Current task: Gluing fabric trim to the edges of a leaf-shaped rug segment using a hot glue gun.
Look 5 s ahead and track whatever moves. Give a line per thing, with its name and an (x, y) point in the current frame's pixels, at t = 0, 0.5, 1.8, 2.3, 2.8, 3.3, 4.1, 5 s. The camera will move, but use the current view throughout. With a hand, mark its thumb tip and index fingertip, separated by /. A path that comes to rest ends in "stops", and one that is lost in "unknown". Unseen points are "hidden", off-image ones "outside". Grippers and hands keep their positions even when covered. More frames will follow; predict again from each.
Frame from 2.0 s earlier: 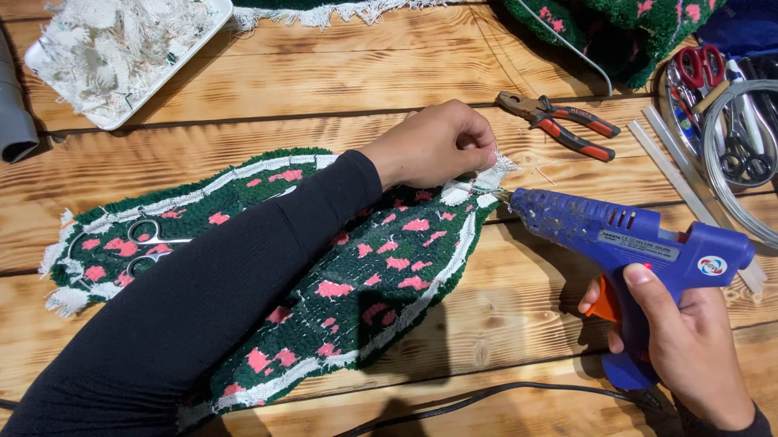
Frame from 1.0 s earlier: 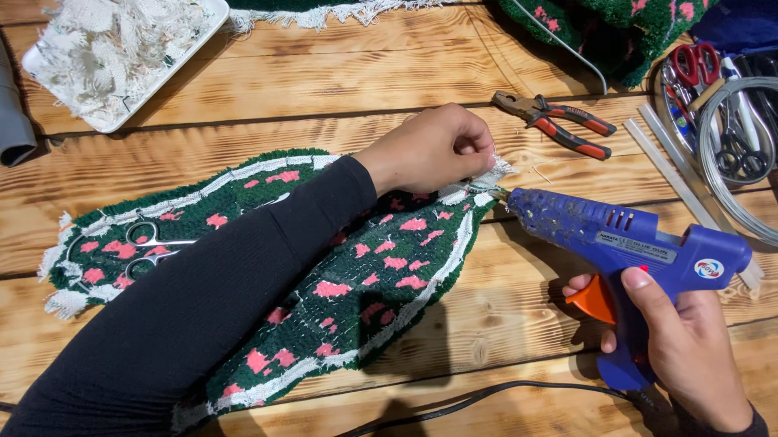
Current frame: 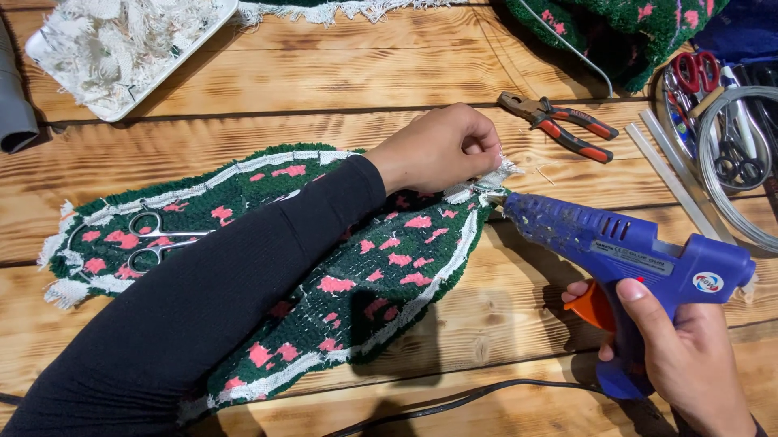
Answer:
blue hot glue gun: (628, 260) (630, 257) (674, 243) (668, 245) (664, 245) stops
left hand: (497, 163)/(489, 164) (499, 165)/(489, 166) (493, 230)/(488, 225) (499, 243)/(489, 216) (495, 250)/(488, 207) (494, 248)/(488, 209) (496, 254)/(484, 209) (470, 207)/(480, 181)
right hand: (621, 278)/(594, 267) (625, 277)/(606, 265) (718, 260)/(654, 269) (709, 264)/(649, 267) (708, 264)/(649, 268) (708, 264)/(646, 265) (706, 264)/(638, 252) (705, 267)/(639, 258)

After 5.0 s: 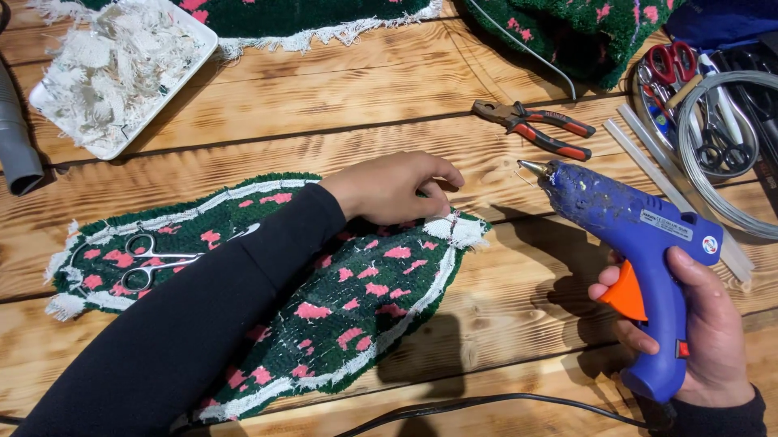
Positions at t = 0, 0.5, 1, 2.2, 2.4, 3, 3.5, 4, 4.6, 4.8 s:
blue hot glue gun: (638, 234) (638, 235) (636, 234) (635, 234) (632, 235) (633, 236) (625, 232) (622, 235) (608, 237) (605, 233)
left hand: (447, 210)/(458, 186) (446, 217)/(456, 194) (442, 216)/(453, 197) (442, 228)/(442, 220) (432, 257)/(441, 231) (413, 267)/(440, 228) (425, 262)/(442, 221) (434, 257)/(432, 223) stops
right hand: (682, 253)/(618, 249) (682, 251)/(617, 245) (679, 251)/(615, 247) (679, 251)/(614, 246) (675, 252)/(611, 245) (675, 250)/(611, 245) (667, 249)/(605, 244) (663, 250)/(602, 247) (650, 250)/(588, 253) (647, 248)/(583, 251)

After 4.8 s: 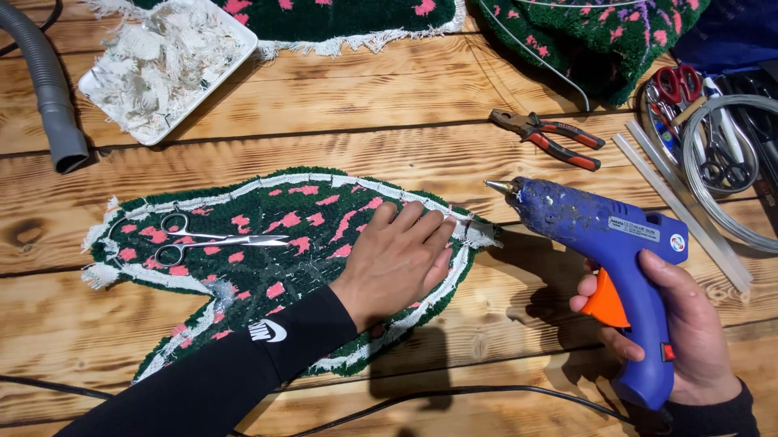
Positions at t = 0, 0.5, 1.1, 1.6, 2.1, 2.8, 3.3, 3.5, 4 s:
blue hot glue gun: (611, 239) (605, 239) (519, 256) (553, 252) (556, 270) (533, 271) (524, 276) (529, 279) (601, 273)
left hand: (449, 255)/(448, 223) (441, 258)/(440, 233) (169, 254)/(166, 251) (251, 273)/(248, 263) (304, 253)/(298, 242) (308, 254)/(304, 245) (313, 254)/(308, 246) (311, 253)/(308, 247) (308, 249)/(304, 243)
right hand: (653, 255)/(590, 256) (648, 253)/(581, 251) (561, 258)/(505, 267) (593, 259)/(533, 271) (595, 278)/(541, 286) (553, 275)/(518, 301) (538, 282)/(504, 303) (536, 297)/(515, 308) (604, 295)/(577, 272)

